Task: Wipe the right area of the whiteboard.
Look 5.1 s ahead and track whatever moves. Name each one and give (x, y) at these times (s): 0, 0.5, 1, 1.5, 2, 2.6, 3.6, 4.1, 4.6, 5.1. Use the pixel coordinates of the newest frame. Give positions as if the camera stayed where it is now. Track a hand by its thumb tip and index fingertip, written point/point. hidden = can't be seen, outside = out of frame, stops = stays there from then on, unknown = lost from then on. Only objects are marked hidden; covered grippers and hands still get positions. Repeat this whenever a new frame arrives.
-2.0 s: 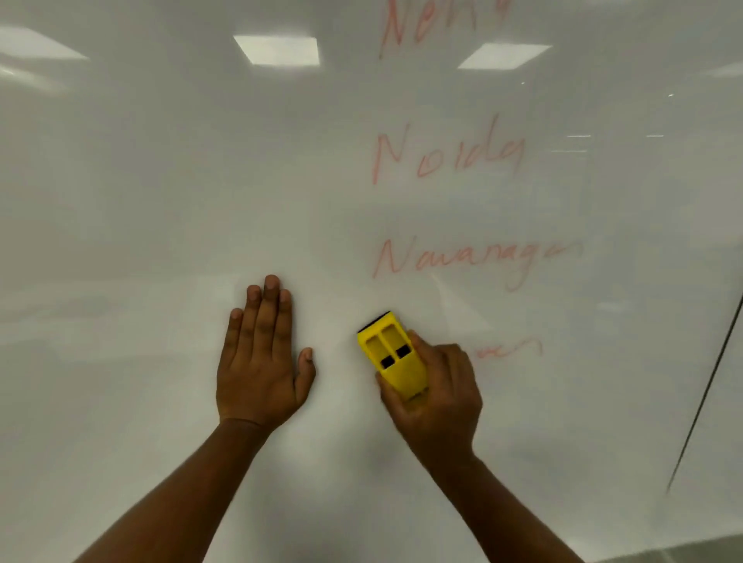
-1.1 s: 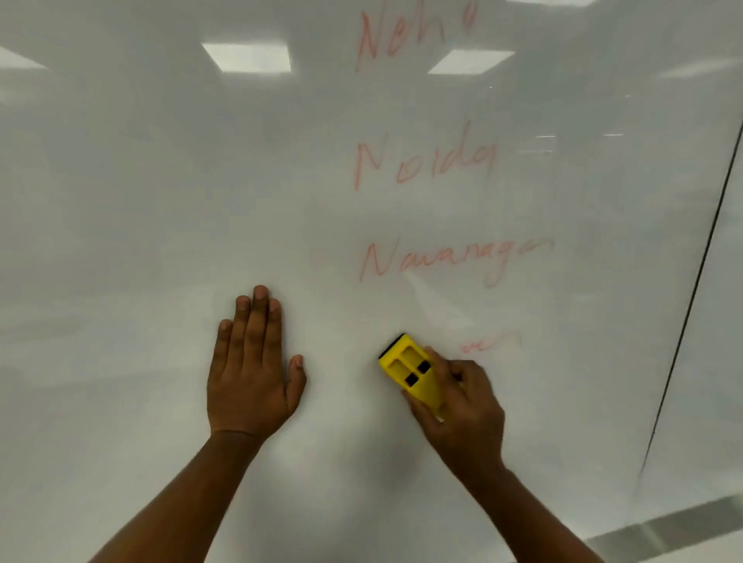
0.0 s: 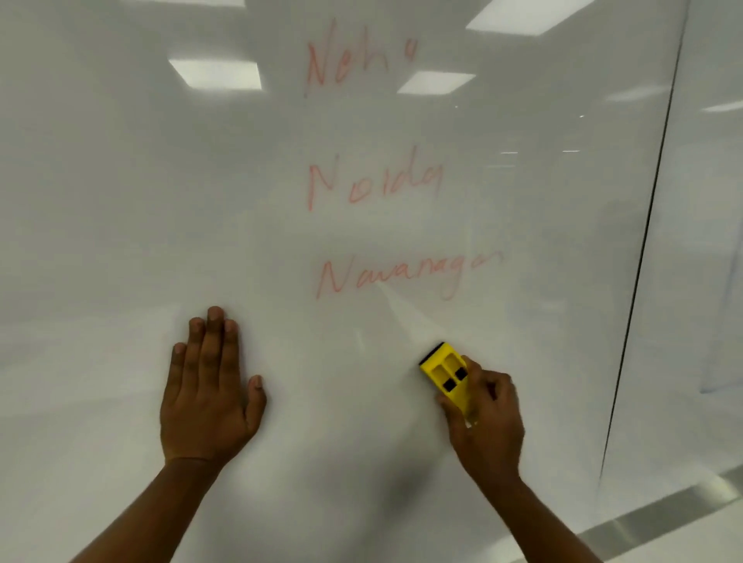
yellow whiteboard eraser: (454, 378) (522, 303) (508, 250) (424, 310) (428, 327) (430, 254) (320, 282) (413, 195) (387, 211) (379, 160)
left hand: (250, 370)/(218, 317) (266, 361)/(227, 302) (286, 301)/(255, 243) (284, 304)/(254, 247) (287, 306)/(255, 246) (257, 303)/(219, 243) (229, 286)/(196, 219) (212, 180)/(166, 99) (213, 183)/(168, 102) (215, 189)/(172, 106)
right hand: (445, 395)/(469, 361) (504, 317)/(539, 295) (486, 265)/(522, 241) (422, 330)/(440, 287) (426, 341)/(446, 300) (417, 269)/(453, 237) (322, 300)/(337, 250) (406, 215)/(431, 165) (386, 223)/(406, 173) (369, 176)/(403, 129)

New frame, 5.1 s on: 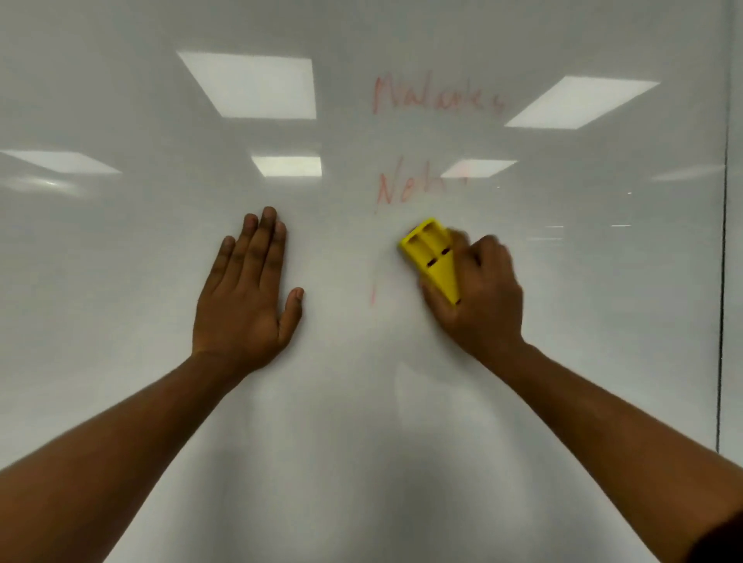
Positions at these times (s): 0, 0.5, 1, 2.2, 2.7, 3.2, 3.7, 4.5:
yellow whiteboard eraser: (435, 260) (477, 237) (482, 164) (422, 209) (513, 116) (479, 91) (467, 67) (417, 49)
left hand: (293, 283)/(270, 221) (264, 260)/(232, 187) (287, 221)/(258, 154) (308, 196)/(278, 128) stops
right hand: (426, 274)/(457, 234) (466, 250)/(498, 211) (467, 184)/(499, 139) (424, 227)/(436, 173) (497, 134)/(528, 92) (463, 111)/(501, 71) (452, 90)/(489, 44) (395, 70)/(437, 31)

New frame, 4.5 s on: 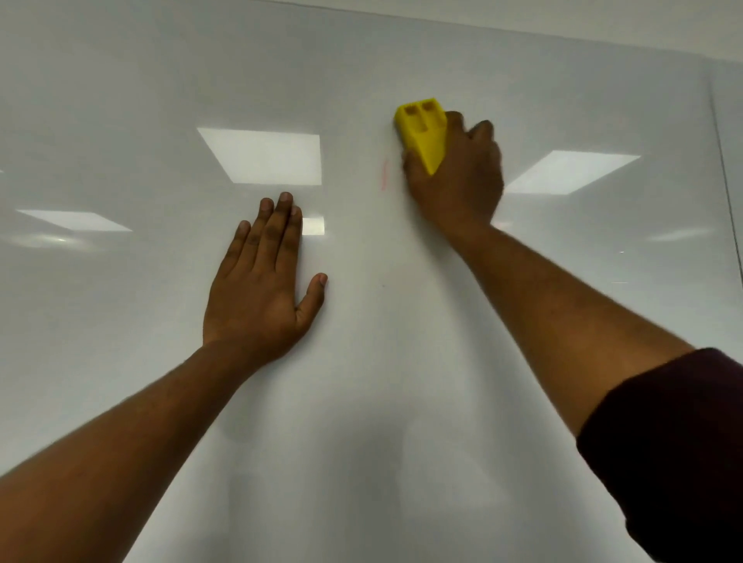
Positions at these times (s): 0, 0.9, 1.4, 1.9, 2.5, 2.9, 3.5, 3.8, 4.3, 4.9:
yellow whiteboard eraser: (425, 136) (382, 186) (424, 155) (454, 186) (472, 212) (457, 310) (417, 327) (280, 394) (299, 197) (71, 133)
left hand: (315, 270)/(286, 206) (314, 272)/(286, 207) (315, 271)/(286, 208) (313, 273)/(285, 209) (294, 324)/(273, 259) (273, 363)/(259, 297) (190, 401)/(173, 330) (119, 406)/(97, 341) outside outside
right hand: (405, 154)/(444, 120) (374, 210)/(399, 160) (409, 178)/(443, 133) (437, 200)/(474, 166) (455, 228)/(493, 193) (448, 328)/(471, 279) (409, 346)/(432, 297) (280, 412)/(305, 351) (275, 209)/(330, 185) (47, 149)/(106, 111)

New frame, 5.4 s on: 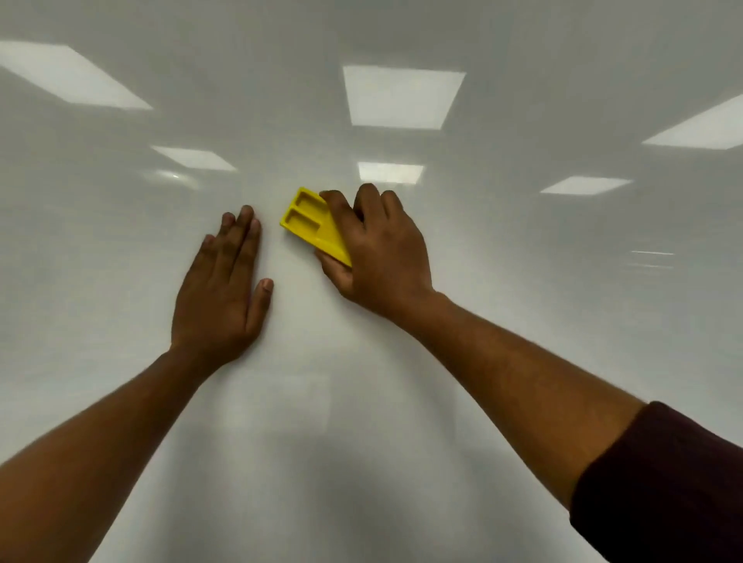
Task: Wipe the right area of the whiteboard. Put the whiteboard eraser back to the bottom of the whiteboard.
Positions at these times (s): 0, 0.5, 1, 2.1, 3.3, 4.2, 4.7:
yellow whiteboard eraser: (322, 228) (452, 291) (318, 295) (109, 524) outside outside outside
left hand: (264, 274)/(247, 218) (253, 339)/(233, 286) (181, 317)/(168, 262) (59, 490)/(40, 436) outside outside outside
right hand: (327, 246)/(338, 196) (442, 300)/(483, 270) (301, 301)/(347, 280) (120, 535)/(122, 490) outside outside outside

